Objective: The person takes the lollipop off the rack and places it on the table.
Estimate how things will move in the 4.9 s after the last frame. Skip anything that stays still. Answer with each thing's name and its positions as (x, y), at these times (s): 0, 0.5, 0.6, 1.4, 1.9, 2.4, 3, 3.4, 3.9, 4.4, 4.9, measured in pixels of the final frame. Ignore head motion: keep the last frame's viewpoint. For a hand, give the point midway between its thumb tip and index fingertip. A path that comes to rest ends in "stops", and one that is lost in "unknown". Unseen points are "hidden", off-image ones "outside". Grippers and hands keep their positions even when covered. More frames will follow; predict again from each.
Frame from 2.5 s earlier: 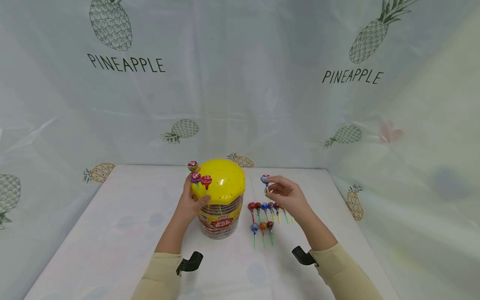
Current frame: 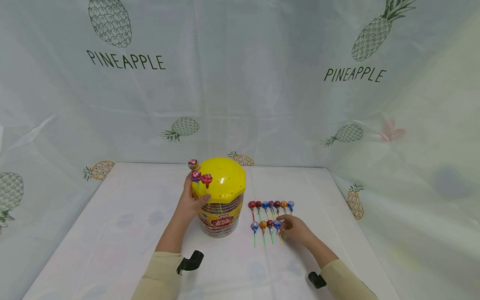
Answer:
right hand: (280, 229) (281, 230) (281, 230) (280, 231) (279, 227) (280, 227) (281, 224) (278, 202) (251, 184) (218, 182) (206, 181)

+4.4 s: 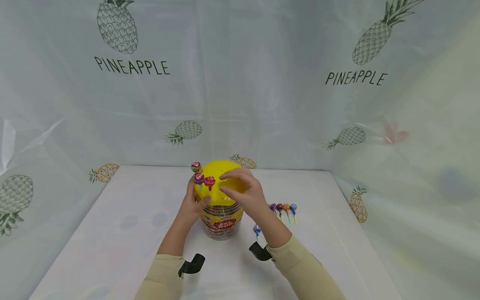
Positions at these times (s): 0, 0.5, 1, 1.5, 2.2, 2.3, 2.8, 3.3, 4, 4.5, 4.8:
red lollipop: (209, 182) (209, 182) (212, 178) (233, 175) (272, 197) (275, 200) (287, 214) (289, 221) (288, 225) stops
left hand: (206, 181) (205, 182) (205, 184) (201, 184) (208, 181) (208, 180) (211, 179) (209, 184) (209, 191) stops
right hand: (221, 183) (209, 183) (211, 180) (234, 178) (272, 200) (276, 203) (288, 217) (290, 224) (289, 228) stops

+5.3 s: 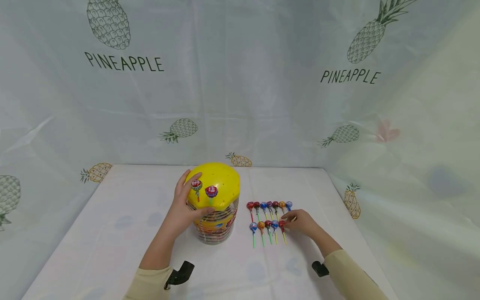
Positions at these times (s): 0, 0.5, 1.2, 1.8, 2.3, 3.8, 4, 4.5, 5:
purple lollipop: (211, 192) (211, 192) (211, 192) (210, 192) (211, 190) (289, 204) (292, 213) (295, 224) (292, 223)
right hand: (285, 226) (276, 203) (234, 198) (212, 193) (211, 191) (290, 208) (293, 216) (294, 228) (291, 227)

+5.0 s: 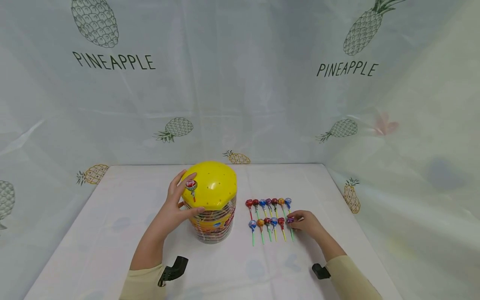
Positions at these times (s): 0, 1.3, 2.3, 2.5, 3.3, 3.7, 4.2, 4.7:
green lollipop: (191, 185) (191, 185) (191, 185) (191, 185) (191, 186) (199, 179) (225, 176) (251, 182)
right hand: (290, 225) (285, 207) (218, 192) (209, 189) (191, 188) (200, 181) (227, 179) (255, 184)

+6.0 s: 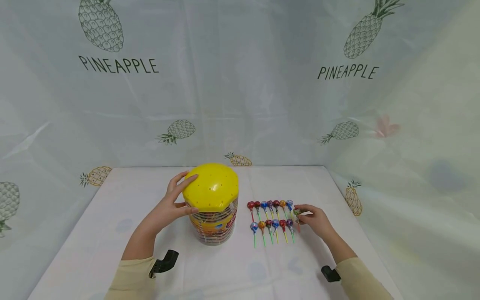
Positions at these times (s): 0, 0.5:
right hand: (299, 214) (299, 224)

